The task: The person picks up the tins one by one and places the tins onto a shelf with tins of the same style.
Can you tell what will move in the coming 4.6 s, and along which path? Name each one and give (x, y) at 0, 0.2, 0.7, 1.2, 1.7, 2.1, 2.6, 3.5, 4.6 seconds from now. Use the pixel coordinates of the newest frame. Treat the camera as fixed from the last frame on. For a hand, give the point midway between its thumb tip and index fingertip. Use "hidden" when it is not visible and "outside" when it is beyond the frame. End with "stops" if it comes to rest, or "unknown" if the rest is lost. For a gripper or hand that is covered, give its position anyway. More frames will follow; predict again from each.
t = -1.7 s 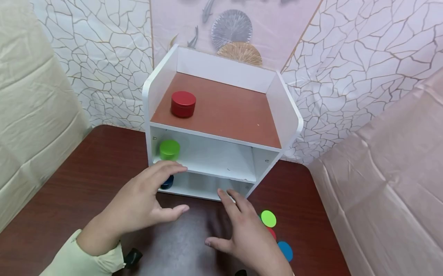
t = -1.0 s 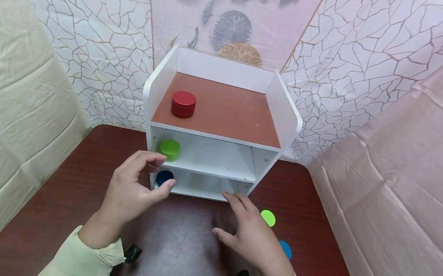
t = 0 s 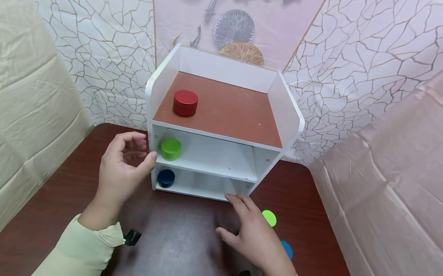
left hand: (156, 145) (158, 143) (157, 138) (157, 132) stops
right hand: (227, 210) (228, 209) (228, 211) (232, 212) (245, 212) (257, 219) (273, 225) (283, 222) (274, 227)

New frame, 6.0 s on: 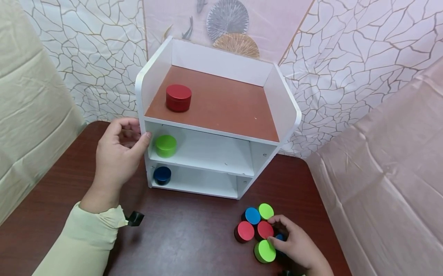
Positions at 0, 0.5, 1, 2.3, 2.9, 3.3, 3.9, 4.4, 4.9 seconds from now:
red round tin: (264, 231) (264, 231) (263, 231) (264, 230) (267, 226) (264, 224) (251, 218) (244, 206) (242, 183)
right hand: (271, 229) (272, 229) (270, 230) (268, 228) (269, 223) (267, 222) (255, 216) (249, 203) (247, 180)

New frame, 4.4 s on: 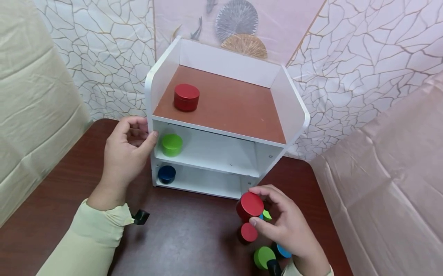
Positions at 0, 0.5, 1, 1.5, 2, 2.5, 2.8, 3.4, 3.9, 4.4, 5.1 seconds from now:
red round tin: (250, 207) (249, 185) (241, 150) (233, 118) (231, 102) (226, 104) (225, 107) stops
right hand: (254, 205) (253, 182) (244, 148) (237, 114) (234, 99) (230, 102) (229, 104) (228, 106) (227, 105) (233, 97) (240, 96)

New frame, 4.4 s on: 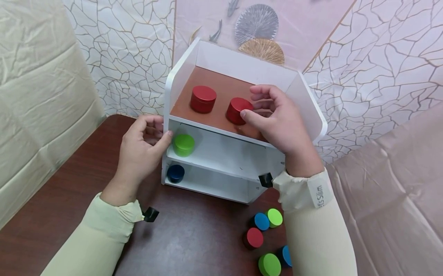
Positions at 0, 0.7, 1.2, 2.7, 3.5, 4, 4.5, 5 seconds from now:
right hand: (250, 101) (259, 101) (272, 113) (288, 209) (279, 243) (276, 251) (274, 253) (274, 257)

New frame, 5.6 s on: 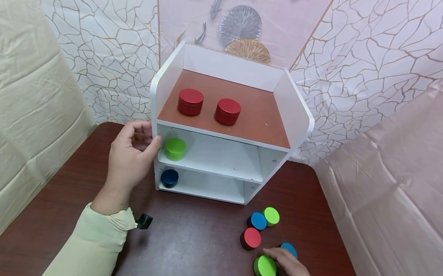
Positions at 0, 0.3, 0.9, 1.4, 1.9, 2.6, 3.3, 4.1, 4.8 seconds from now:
lime green round tin: (264, 266) (264, 267) (263, 267) (262, 267) (259, 267) (248, 259) (238, 239) (234, 198) (224, 173)
right hand: (265, 259) (264, 259) (261, 259) (260, 259) (257, 259) (248, 254) (238, 237) (235, 196) (225, 172)

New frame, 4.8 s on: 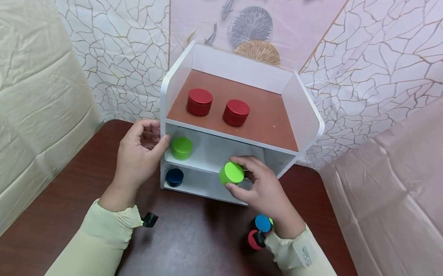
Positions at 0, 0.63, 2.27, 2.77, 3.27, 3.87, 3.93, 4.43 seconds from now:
lime green round tin: (231, 174) (223, 159) (218, 156) stops
right hand: (232, 173) (224, 157) (218, 155) (217, 156) (218, 156) (225, 153) (226, 153) (234, 159)

